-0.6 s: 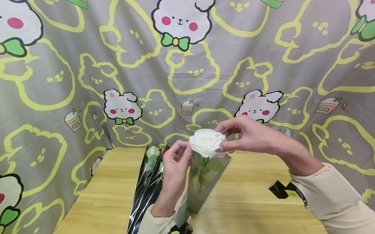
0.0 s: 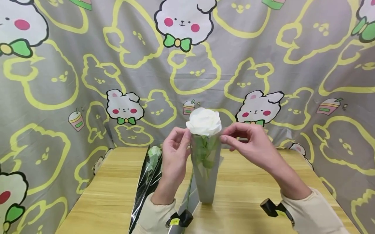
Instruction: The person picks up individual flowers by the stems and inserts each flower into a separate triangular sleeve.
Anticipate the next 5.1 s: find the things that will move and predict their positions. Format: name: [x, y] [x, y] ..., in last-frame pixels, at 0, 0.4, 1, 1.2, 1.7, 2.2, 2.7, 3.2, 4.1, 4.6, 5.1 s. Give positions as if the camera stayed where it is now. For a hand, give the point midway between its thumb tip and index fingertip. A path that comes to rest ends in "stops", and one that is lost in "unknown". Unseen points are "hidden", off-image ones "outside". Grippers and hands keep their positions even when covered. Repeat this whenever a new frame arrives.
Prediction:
white rose: [204, 125] [202, 118] [195, 112] [197, 113] [192, 109] [193, 115] [184, 110] [178, 101] [173, 107] [185, 118] [194, 115]
gray triangular plastic sleeve: [206, 166] [208, 166] [207, 162] [204, 162] [200, 159] [201, 164] [198, 158] [195, 156] [190, 158] [199, 169] [198, 158]
left hand: [191, 133] [191, 124] [191, 121] [190, 118] [183, 111] [198, 127] [198, 123] [198, 124] [189, 118] [182, 120] [180, 129]
right hand: [221, 140] [223, 130] [216, 158] [214, 161] [208, 175] [209, 168] [209, 170] [203, 180] [202, 179] [206, 158] [210, 143]

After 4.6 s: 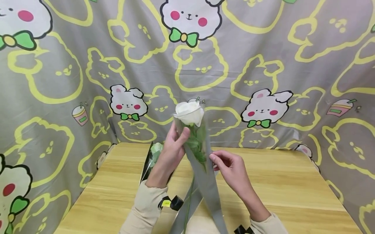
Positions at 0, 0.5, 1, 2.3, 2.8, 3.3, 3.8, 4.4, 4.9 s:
white rose: [190, 116] [200, 114] [205, 115] [200, 113] [204, 116] [204, 115] [204, 112] [197, 106] [181, 140]
gray triangular plastic sleeve: [203, 169] [203, 158] [196, 162] [205, 150] [198, 150] [202, 152] [211, 147] [196, 151] [169, 182]
left hand: [187, 118] [185, 128] [187, 125] [186, 109] [186, 110] [187, 106] [196, 120] [200, 152] [175, 172]
right hand: [210, 158] [215, 142] [217, 130] [219, 119] [221, 114] [221, 109] [222, 101] [237, 113] [226, 162]

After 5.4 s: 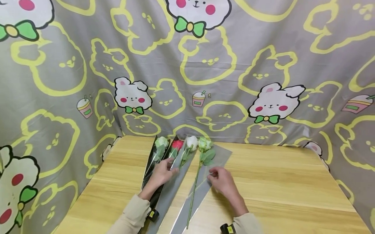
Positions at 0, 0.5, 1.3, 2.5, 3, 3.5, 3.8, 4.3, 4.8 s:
gray triangular plastic sleeve: [174, 182] [175, 174] stops
light green rose: [204, 151] [207, 150] [258, 129] [265, 121] [275, 98] [341, 106] [334, 105] [275, 103] [292, 123]
gray triangular plastic sleeve: [201, 182] [201, 182] [215, 170] [210, 172] [210, 175] [209, 176] [210, 175] [214, 174] [211, 172]
left hand: [176, 165] [172, 155] [210, 165] [209, 154] [206, 155] [214, 161] [215, 160] stops
right hand: [209, 176] [200, 183] [252, 164] [259, 157] [256, 139] [278, 136] [269, 137] [238, 142] [262, 136]

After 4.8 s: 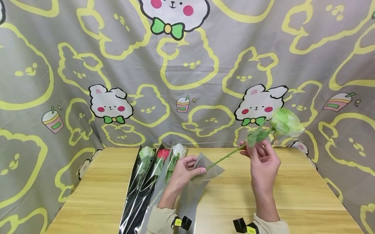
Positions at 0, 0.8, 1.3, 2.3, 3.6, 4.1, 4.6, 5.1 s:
light green rose: [279, 127] [277, 125] [241, 127] [239, 137] [244, 139] [239, 141] [239, 142] [231, 121]
gray triangular plastic sleeve: [196, 189] [198, 189] [203, 187] [206, 190] [206, 190] [206, 190] [206, 190] [208, 181]
left hand: [205, 168] [209, 169] [209, 165] [216, 173] [211, 166] [212, 166] [213, 166] [211, 156]
right hand: [250, 141] [250, 143] [225, 151] [235, 147] [236, 149] [231, 150] [231, 149] [227, 132]

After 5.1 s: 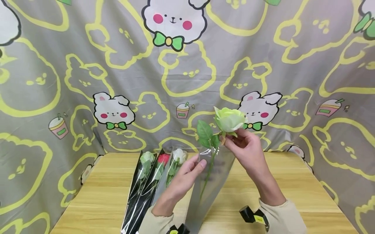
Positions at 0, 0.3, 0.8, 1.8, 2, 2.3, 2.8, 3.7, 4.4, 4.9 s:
light green rose: [227, 125] [221, 127] [213, 138] [201, 150] [199, 150] [200, 150] [200, 141] [196, 139] [196, 134] [207, 141]
gray triangular plastic sleeve: [207, 183] [209, 185] [206, 186] [204, 197] [202, 197] [197, 196] [197, 187] [200, 185] [207, 183] [197, 186]
left hand: [209, 158] [208, 159] [203, 151] [201, 161] [198, 160] [192, 153] [188, 147] [190, 142] [185, 152] [189, 152]
right hand: [224, 135] [220, 138] [217, 150] [213, 157] [212, 157] [218, 146] [216, 154] [213, 168] [218, 162] [219, 156]

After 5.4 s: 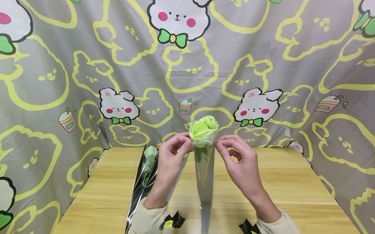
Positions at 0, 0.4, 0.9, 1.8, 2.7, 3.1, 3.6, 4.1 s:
light green rose: [204, 133] [205, 131] [209, 130] [206, 129] [200, 119] [195, 117] [196, 115] [203, 125]
gray triangular plastic sleeve: [204, 175] [209, 174] [202, 170] [201, 167] [194, 151] [193, 154] [202, 155] [208, 169]
left hand: [191, 144] [194, 143] [192, 141] [189, 130] [182, 112] [175, 109] [197, 142] [212, 170]
right hand: [219, 147] [219, 145] [222, 140] [226, 129] [214, 137] [211, 135] [213, 129] [218, 135]

